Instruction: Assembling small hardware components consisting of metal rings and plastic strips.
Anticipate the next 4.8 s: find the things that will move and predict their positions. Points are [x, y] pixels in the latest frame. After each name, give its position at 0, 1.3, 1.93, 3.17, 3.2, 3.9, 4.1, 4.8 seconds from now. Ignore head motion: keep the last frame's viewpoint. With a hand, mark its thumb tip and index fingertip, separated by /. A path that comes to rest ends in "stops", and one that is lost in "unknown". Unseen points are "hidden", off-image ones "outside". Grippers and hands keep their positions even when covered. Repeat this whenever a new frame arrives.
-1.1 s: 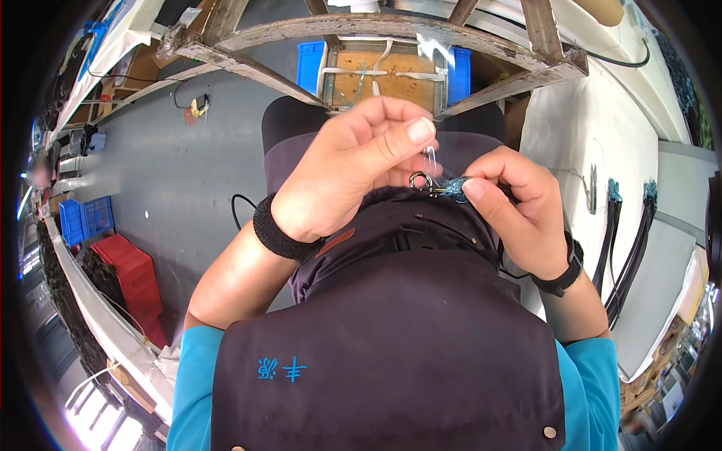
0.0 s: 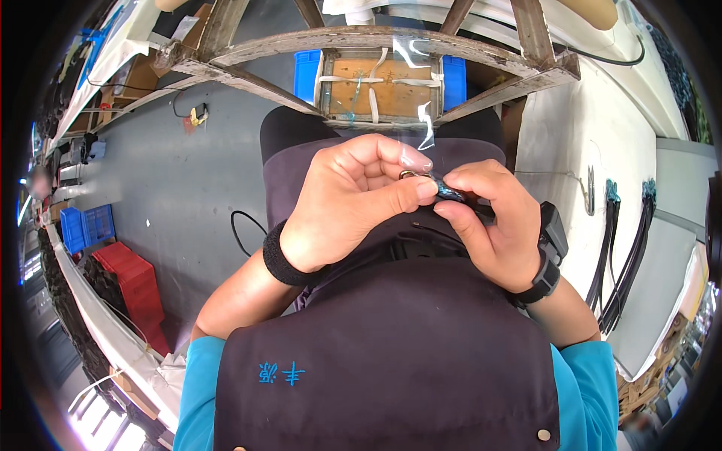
black strap with metal snap hook: [449, 192] [440, 188] [431, 194] [414, 210] [411, 209] [406, 219] [397, 217] [417, 188]
metal thread snips: [590, 191] [590, 191] [590, 191] [595, 178] [591, 170] [409, 176] [434, 175] [592, 187]
clear bluish plastic film strip: [421, 124] [413, 130] [400, 140] [388, 128] [386, 127] [390, 120] [395, 42] [395, 42]
left hand: [417, 189]/[419, 162] [409, 181]/[409, 170] [407, 199]/[407, 161] [390, 194]/[385, 175] [391, 193]/[386, 174] [388, 204]/[383, 185] [375, 207]/[369, 182] [393, 167]/[393, 150]
right hand: [439, 212]/[449, 180] [444, 202]/[447, 178] [442, 198]/[434, 205] [590, 193]/[594, 184] [589, 189]/[591, 179] [412, 163]/[405, 191] [440, 174]/[430, 186] [532, 167]/[536, 139]

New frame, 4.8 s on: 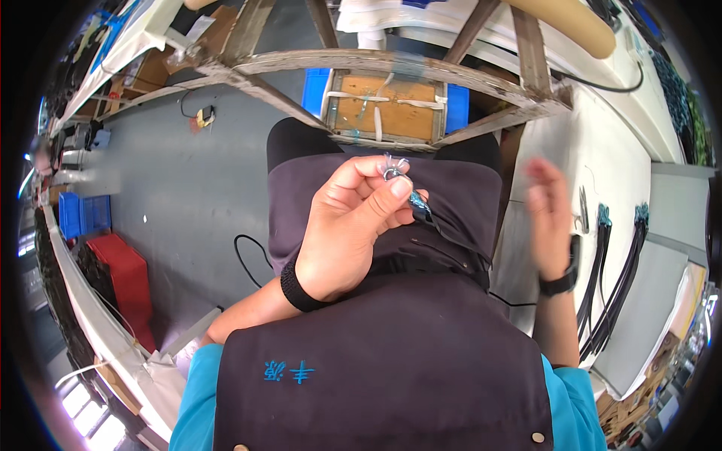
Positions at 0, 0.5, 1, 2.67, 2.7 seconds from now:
black strap with metal snap hook: [419, 204] [436, 243] [463, 233] [605, 220] [608, 218]
left hand: [397, 183]/[398, 167] [416, 248]/[412, 226] [422, 279]/[444, 182] [409, 202]/[414, 183] [408, 200]/[413, 181]
right hand: [528, 190]/[533, 163] [453, 231]/[434, 237] [468, 248]/[462, 222] [603, 217]/[622, 210] [606, 212]/[625, 205]

